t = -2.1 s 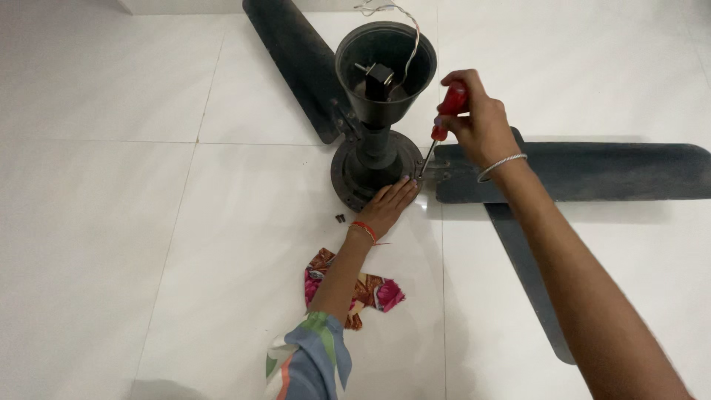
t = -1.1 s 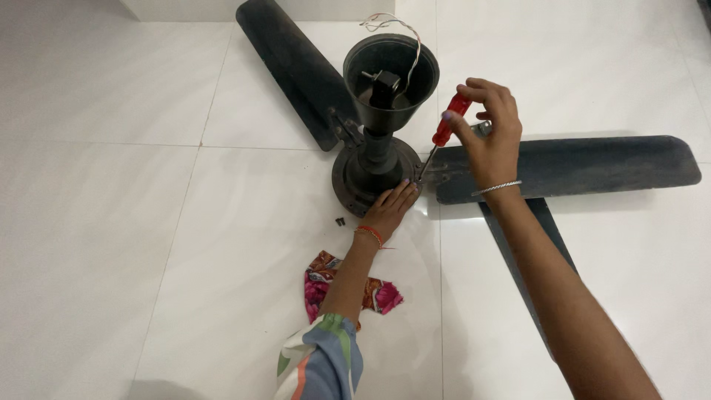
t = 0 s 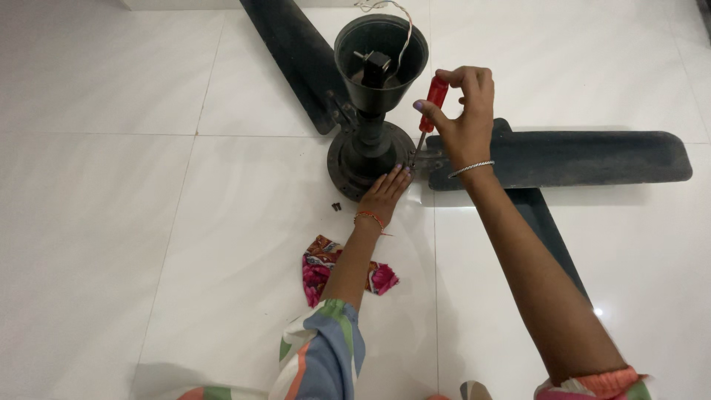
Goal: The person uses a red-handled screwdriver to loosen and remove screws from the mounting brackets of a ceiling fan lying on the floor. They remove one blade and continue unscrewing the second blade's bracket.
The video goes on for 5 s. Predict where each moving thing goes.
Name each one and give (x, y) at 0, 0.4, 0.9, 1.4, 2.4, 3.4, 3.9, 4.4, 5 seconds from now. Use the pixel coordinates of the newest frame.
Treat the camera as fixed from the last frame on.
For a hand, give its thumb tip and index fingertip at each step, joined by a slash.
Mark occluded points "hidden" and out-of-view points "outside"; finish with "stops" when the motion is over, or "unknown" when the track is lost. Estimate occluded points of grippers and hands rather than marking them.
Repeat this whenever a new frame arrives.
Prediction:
red-handled screwdriver: (429, 118) (429, 116) (430, 115) (415, 139) (263, 212) (409, 214) (482, 156) (471, 129) (460, 130)
left hand: (394, 190)/(415, 165) (393, 190)/(415, 165) (389, 191)/(415, 167) (394, 189)/(419, 163) (294, 216)/(298, 196) (423, 164)/(420, 166) (420, 150)/(419, 163) (395, 196)/(414, 173) (391, 200)/(413, 177)
right hand: (421, 100)/(441, 81) (427, 95)/(441, 74) (430, 90)/(444, 72) (446, 123)/(433, 111) (366, 224)/(350, 213) (429, 228)/(435, 164) (501, 156)/(516, 148) (481, 122)/(500, 82) (472, 123)/(490, 82)

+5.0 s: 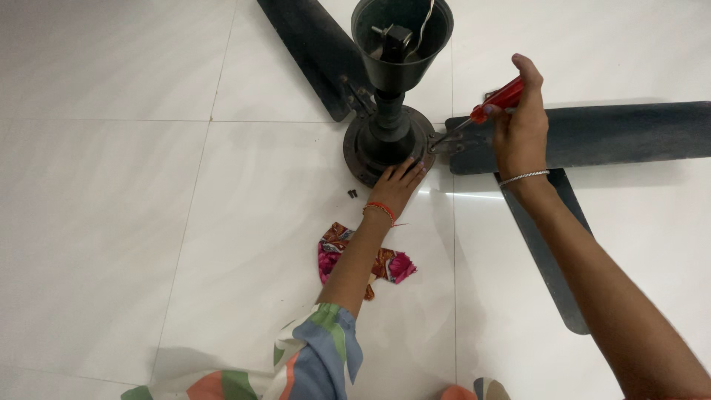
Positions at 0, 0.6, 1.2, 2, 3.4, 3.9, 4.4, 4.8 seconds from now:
red-handled screwdriver: (480, 113) (481, 114) (480, 112) (480, 108) (455, 97) (458, 98) (456, 96) (452, 100)
right hand: (494, 106)/(515, 59) (497, 109)/(511, 63) (489, 97)/(511, 58) (488, 92)/(519, 52) (469, 57)/(461, 37) (478, 65)/(469, 45) (477, 68)/(467, 42) (467, 76)/(462, 50)

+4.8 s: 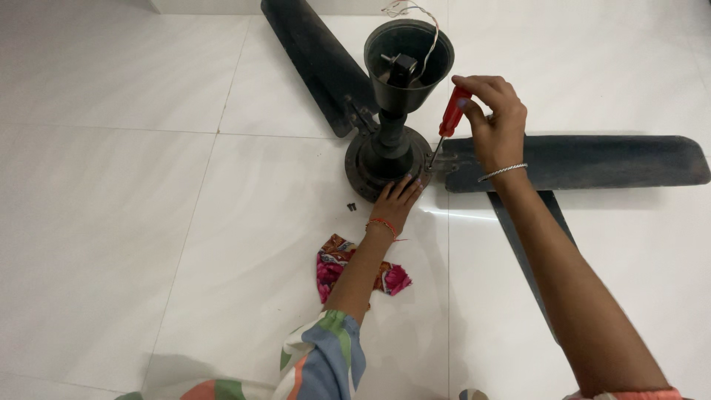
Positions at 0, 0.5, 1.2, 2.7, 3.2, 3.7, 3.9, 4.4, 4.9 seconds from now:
red-handled screwdriver: (448, 127) (453, 127) (460, 128) (456, 131) (463, 130) (451, 135) (451, 131) (460, 132) (464, 130)
right hand: (461, 106)/(457, 83) (469, 107)/(462, 87) (457, 103)/(489, 89) (457, 107)/(466, 91) (478, 102)/(481, 89) (454, 115)/(463, 102) (470, 105)/(467, 80) (487, 112)/(482, 92) (490, 106)/(488, 85)

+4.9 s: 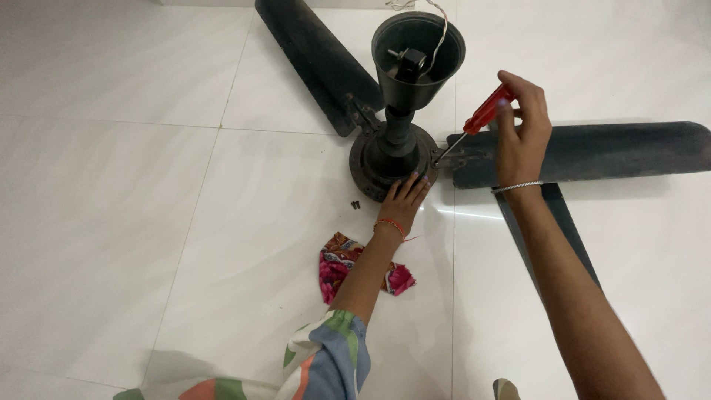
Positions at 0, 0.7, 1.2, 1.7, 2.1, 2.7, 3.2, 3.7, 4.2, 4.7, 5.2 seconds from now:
red-handled screwdriver: (473, 126) (458, 127) (481, 151) (493, 114) (481, 114) stops
small dark screw: (435, 164) (434, 167) (421, 214) stops
left hand: (410, 205)/(433, 176) (409, 206)/(433, 177) (405, 208)/(431, 180) (422, 186)/(438, 162) (423, 185)/(441, 163) (421, 187)/(440, 165) (419, 188)/(440, 168) (422, 188)/(440, 165) stops
right hand: (501, 101)/(500, 79) (467, 104)/(464, 81) (506, 133)/(492, 123) (529, 92)/(533, 68) (514, 90)/(517, 70) (510, 90)/(513, 71) (508, 87)/(512, 64) (508, 88)/(510, 69) (505, 78)/(501, 58) (501, 76)/(515, 54) (509, 85)/(515, 62)

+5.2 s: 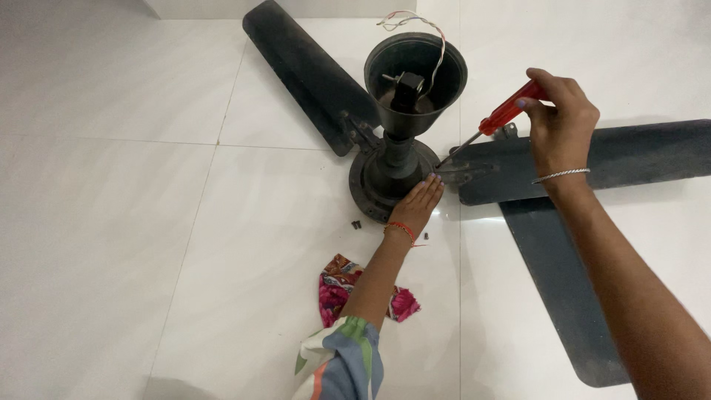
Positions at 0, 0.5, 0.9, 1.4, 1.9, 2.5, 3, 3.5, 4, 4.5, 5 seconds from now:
red-handled screwdriver: (489, 126) (485, 121) (483, 125) (480, 122) (465, 124) (466, 123) (475, 124) (480, 125) (472, 127) (473, 125) (480, 124)
dark fan blade: (598, 159) (598, 159) (598, 159) (598, 159) (580, 128) (595, 139) (586, 145) stops
left hand: (427, 202)/(447, 178) (431, 201)/(447, 176) (431, 203)/(447, 178) (432, 200)/(448, 175) (437, 197)/(452, 172) stops
right hand: (521, 100)/(527, 75) (511, 95)/(516, 70) (509, 98)/(513, 74) (505, 96)/(501, 79) (465, 106)/(472, 78) (480, 100)/(477, 70) (484, 99)/(492, 72) (500, 98)/(494, 71) (483, 95)/(475, 67) (490, 104)/(479, 76) (504, 100)/(502, 71)

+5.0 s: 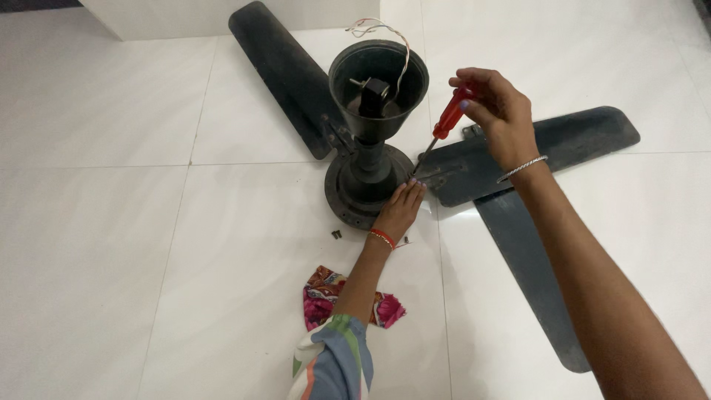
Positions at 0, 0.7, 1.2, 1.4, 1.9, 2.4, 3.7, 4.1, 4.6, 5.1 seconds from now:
right hand: (463, 105)/(459, 77) (463, 103)/(458, 71) (455, 113)/(441, 78) (444, 110)/(445, 79) (443, 111)/(440, 87) (452, 105)/(450, 78) (440, 117)/(442, 93) (446, 112)/(444, 92) (454, 107)/(460, 89) (458, 114)/(471, 88)

